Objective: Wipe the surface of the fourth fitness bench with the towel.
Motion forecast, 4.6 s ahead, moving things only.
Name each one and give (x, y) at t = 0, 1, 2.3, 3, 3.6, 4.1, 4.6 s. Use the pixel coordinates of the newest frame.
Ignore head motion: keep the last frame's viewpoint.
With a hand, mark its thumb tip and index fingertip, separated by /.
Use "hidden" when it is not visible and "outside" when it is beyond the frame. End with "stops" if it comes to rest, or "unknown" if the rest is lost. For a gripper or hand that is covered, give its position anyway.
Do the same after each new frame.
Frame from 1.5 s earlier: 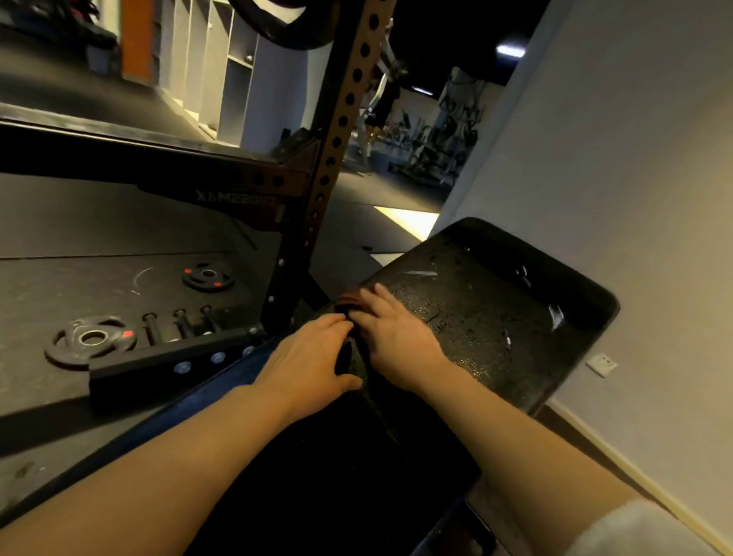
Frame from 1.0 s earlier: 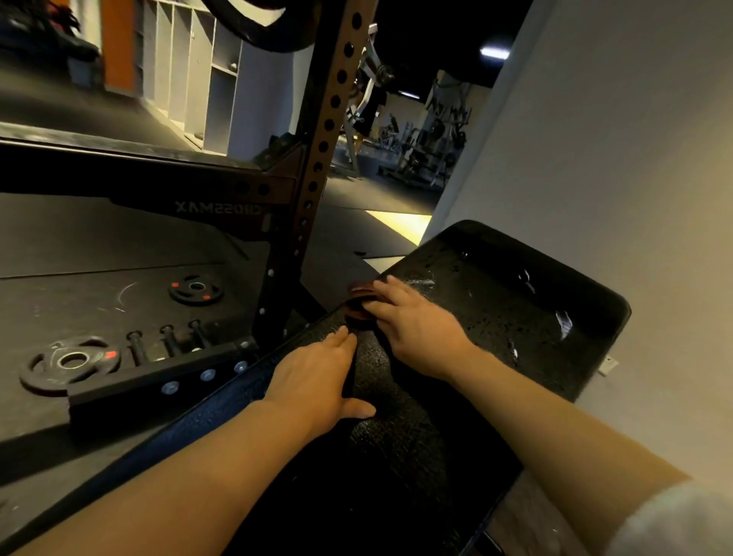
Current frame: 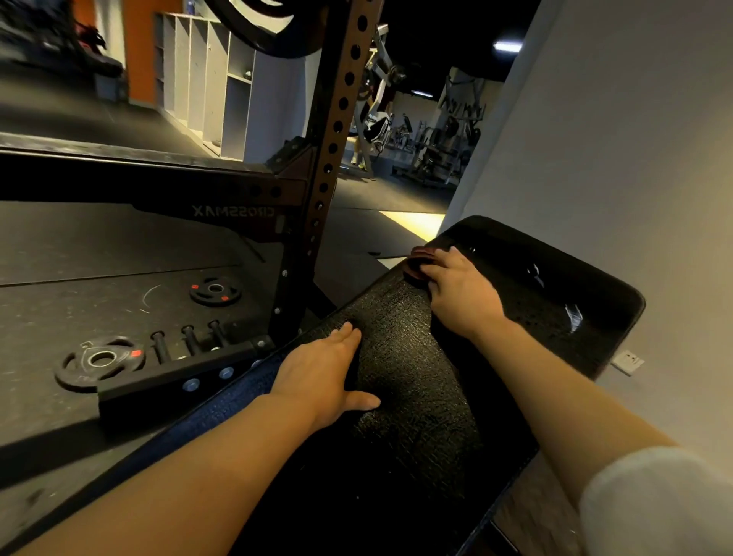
dark red towel: (421, 265) (381, 327) (424, 391) (474, 365) (395, 401) (186, 481) (282, 445)
left hand: (382, 395)/(368, 315) (275, 451)/(280, 410) (413, 543)/(404, 458) (472, 512)/(465, 409) (397, 479)/(390, 416) (168, 411)/(189, 393) (255, 388)/(251, 381)
right hand: (430, 279)/(421, 255) (379, 339)/(380, 311) (432, 453)/(421, 420) (467, 405)/(464, 372) (410, 430)/(393, 381) (286, 427)/(289, 366) (243, 498)/(294, 380)

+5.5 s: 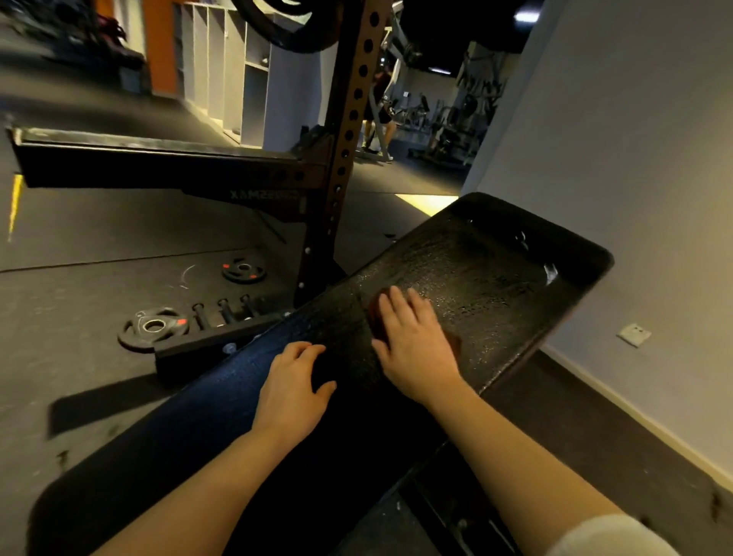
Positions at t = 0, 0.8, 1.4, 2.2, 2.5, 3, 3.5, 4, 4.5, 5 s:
dark red towel: (381, 312) (269, 346) (462, 325) (532, 267) (553, 255) (556, 247) (530, 247) (509, 239) (484, 224) (466, 229)
left hand: (335, 379)/(322, 338) (273, 411)/(255, 366) (378, 422)/(368, 374) (493, 353)/(497, 299) (492, 355)/(498, 301) (490, 353)/(496, 301) (488, 353)/(493, 301) (486, 353)/(492, 301) (446, 305)/(442, 254) (426, 306)/(423, 255)
right hand: (372, 332)/(382, 285) (278, 372)/(259, 346) (464, 361)/(452, 330) (538, 285)/(526, 263) (558, 272)/(546, 251) (550, 267)/(539, 247) (533, 263)/(522, 243) (508, 258)/(500, 237) (487, 240)/(479, 221) (473, 243)/(461, 224)

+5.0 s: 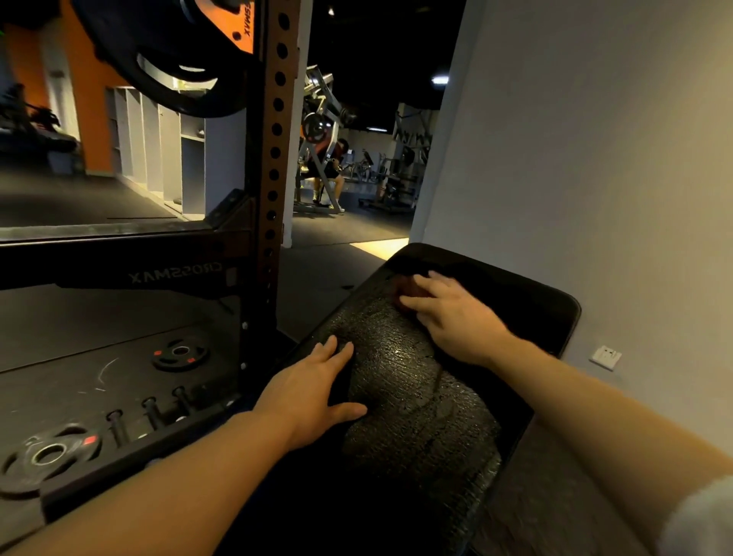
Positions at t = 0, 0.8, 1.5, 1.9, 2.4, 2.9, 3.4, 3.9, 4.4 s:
dark red towel: (407, 291) (369, 275) (381, 261) (399, 247) (541, 279) (431, 480) outside (265, 500) outside
left hand: (368, 404)/(358, 332) (361, 401)/(355, 332) (357, 399)/(352, 333) (356, 395)/(352, 331) (350, 390)/(355, 337) outside/(419, 500) outside outside/(207, 554) outside
right hand: (417, 308)/(399, 285) (369, 294)/(359, 271) (390, 284)/(374, 264) (403, 268)/(392, 250) (543, 315)/(528, 283) outside/(417, 494) outside (281, 536)/(244, 482) outside

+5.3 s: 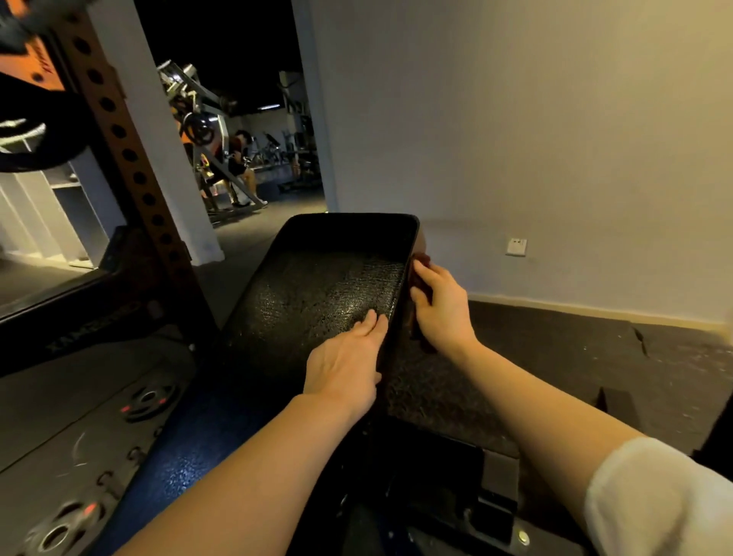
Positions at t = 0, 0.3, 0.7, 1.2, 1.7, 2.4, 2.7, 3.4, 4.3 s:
dark red towel: (420, 271) (422, 261) (425, 251) (424, 259) (424, 224) (425, 264) (428, 258) (423, 244) (413, 285)
right hand: (420, 287)/(421, 258) (419, 287)/(418, 259) (422, 276)/(419, 247) (419, 285)/(417, 252) (416, 237)/(416, 218) (414, 275)/(417, 253) (421, 268)/(422, 254) (421, 247)/(429, 238) (411, 309)/(411, 272)

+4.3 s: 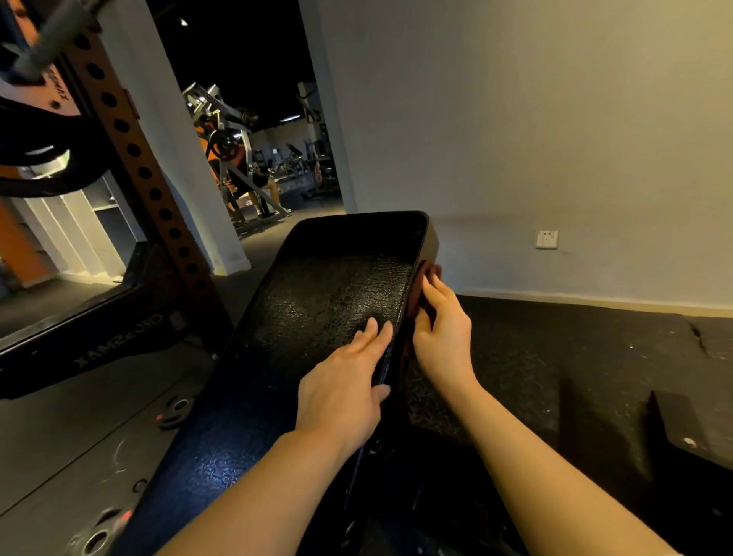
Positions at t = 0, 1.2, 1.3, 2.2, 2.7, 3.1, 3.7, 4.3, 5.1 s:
dark red towel: (423, 287) (417, 327) (419, 329) (418, 331) (414, 376) (411, 427) (389, 460) (376, 518) (384, 480)
left hand: (389, 371)/(394, 300) (385, 378)/(392, 312) (385, 377)/(391, 311) (347, 469)/(356, 394) (349, 511)/(362, 420) (330, 536)/(342, 454) outside/(315, 492) stops
right hand: (422, 313)/(420, 272) (407, 350)/(406, 319) (407, 342)/(418, 314) (407, 341)/(411, 318) (397, 383)/(408, 351) (396, 440)/(404, 402) (381, 473)/(377, 430) (361, 536)/(356, 496) (369, 508)/(379, 450)

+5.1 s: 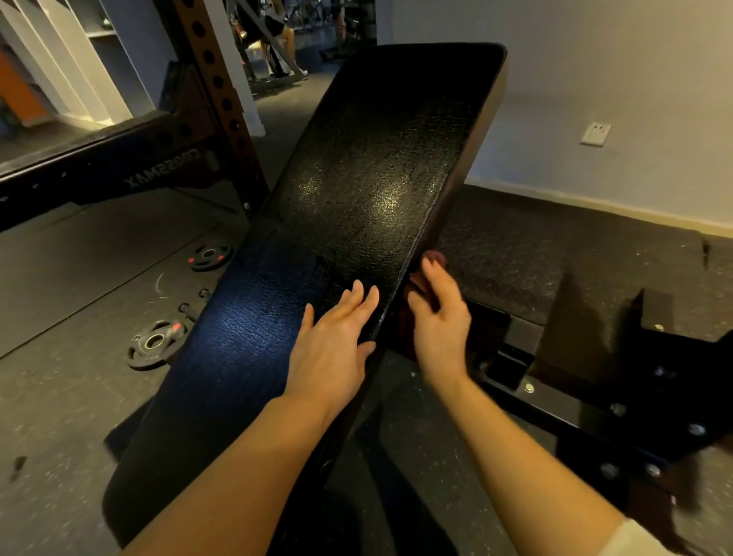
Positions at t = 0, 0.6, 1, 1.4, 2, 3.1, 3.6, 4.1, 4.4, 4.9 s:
dark red towel: (426, 279) (421, 293) (440, 243) (458, 255) (448, 222) (389, 352) (379, 361) (373, 333) (339, 309) (398, 335)
left hand: (371, 336)/(373, 275) (371, 336)/(374, 275) (372, 335)/(375, 273) (372, 335)/(373, 274) (372, 333)/(373, 271) (340, 407)/(346, 351) (340, 388)/(346, 327) (320, 403)/(325, 360) (318, 411)/(315, 360) (329, 452)/(322, 384)
right hand: (412, 296)/(425, 257) (405, 306)/(414, 273) (435, 224)/(453, 199) (453, 242)/(470, 224) (443, 227)/(458, 197) (378, 363)/(380, 330) (373, 379)/(366, 341) (368, 364)/(359, 318) (345, 360)/(329, 324) (390, 361)/(395, 318)

